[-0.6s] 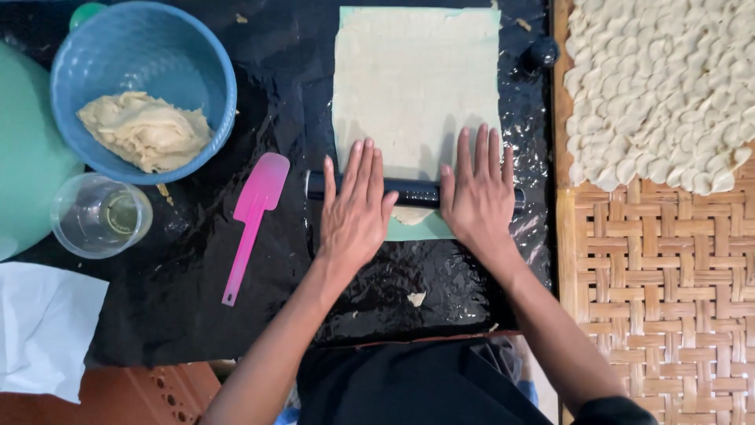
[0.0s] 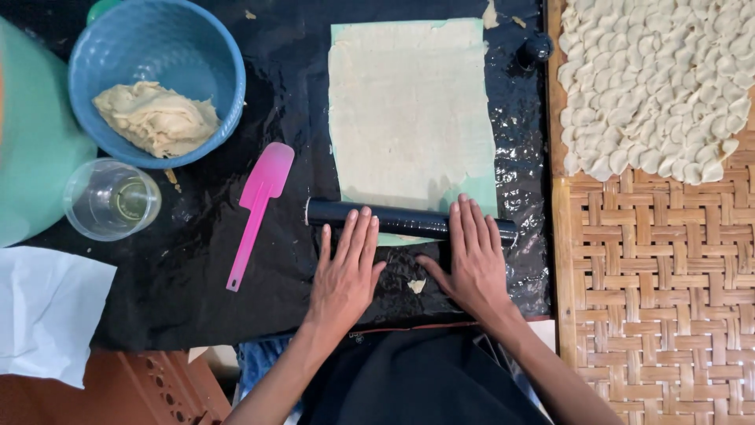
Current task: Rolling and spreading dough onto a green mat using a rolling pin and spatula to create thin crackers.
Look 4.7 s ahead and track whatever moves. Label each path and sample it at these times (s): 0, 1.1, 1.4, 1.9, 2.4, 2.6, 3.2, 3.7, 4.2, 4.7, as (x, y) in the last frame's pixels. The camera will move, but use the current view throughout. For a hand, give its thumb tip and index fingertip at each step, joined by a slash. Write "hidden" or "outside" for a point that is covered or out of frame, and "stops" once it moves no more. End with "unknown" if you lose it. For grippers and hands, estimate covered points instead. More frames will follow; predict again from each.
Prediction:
black rolling pin: (410, 222) (404, 174) (401, 179) (399, 212) (398, 244) (399, 257) (395, 272) (392, 269) (383, 270) (395, 264)
small dough scrap: hidden hidden hidden hidden hidden (400, 241) (397, 266) (378, 240) (347, 179) hidden
left hand: (381, 265)/(373, 218) (375, 154)/(358, 124) (380, 153)/(361, 116) (373, 231)/(358, 187) (369, 274)/(353, 234) (366, 273)/(352, 243) (366, 286)/(360, 255) (364, 285)/(356, 254) (364, 285)/(355, 254) (368, 279)/(359, 246)
right hand: (428, 248)/(461, 199) (431, 146)/(450, 113) (430, 147)/(461, 106) (434, 225)/(459, 189) (440, 278)/(450, 252) (441, 274)/(451, 258) (407, 257)/(404, 244) (389, 244)/(384, 220) (359, 179)/(344, 160) (330, 225)/(328, 210)

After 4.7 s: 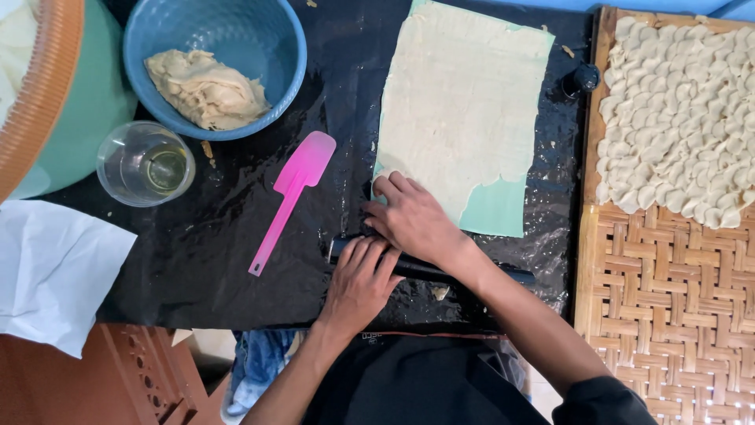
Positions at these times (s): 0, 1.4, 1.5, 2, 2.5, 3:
black rolling pin: (431, 266) (436, 269) (437, 269) (433, 227) (428, 204) (424, 186)
left hand: (400, 278)/(398, 244) (412, 283)/(409, 250) (413, 283)/(409, 250) (410, 248)/(403, 214) (402, 226)/(391, 189) (399, 205)/(384, 163)
right hand: (372, 218)/(370, 204) (446, 231)/(445, 218) (450, 231)/(447, 214) (464, 227)/(466, 201) (458, 177)/(468, 144) (448, 170)/(460, 135)

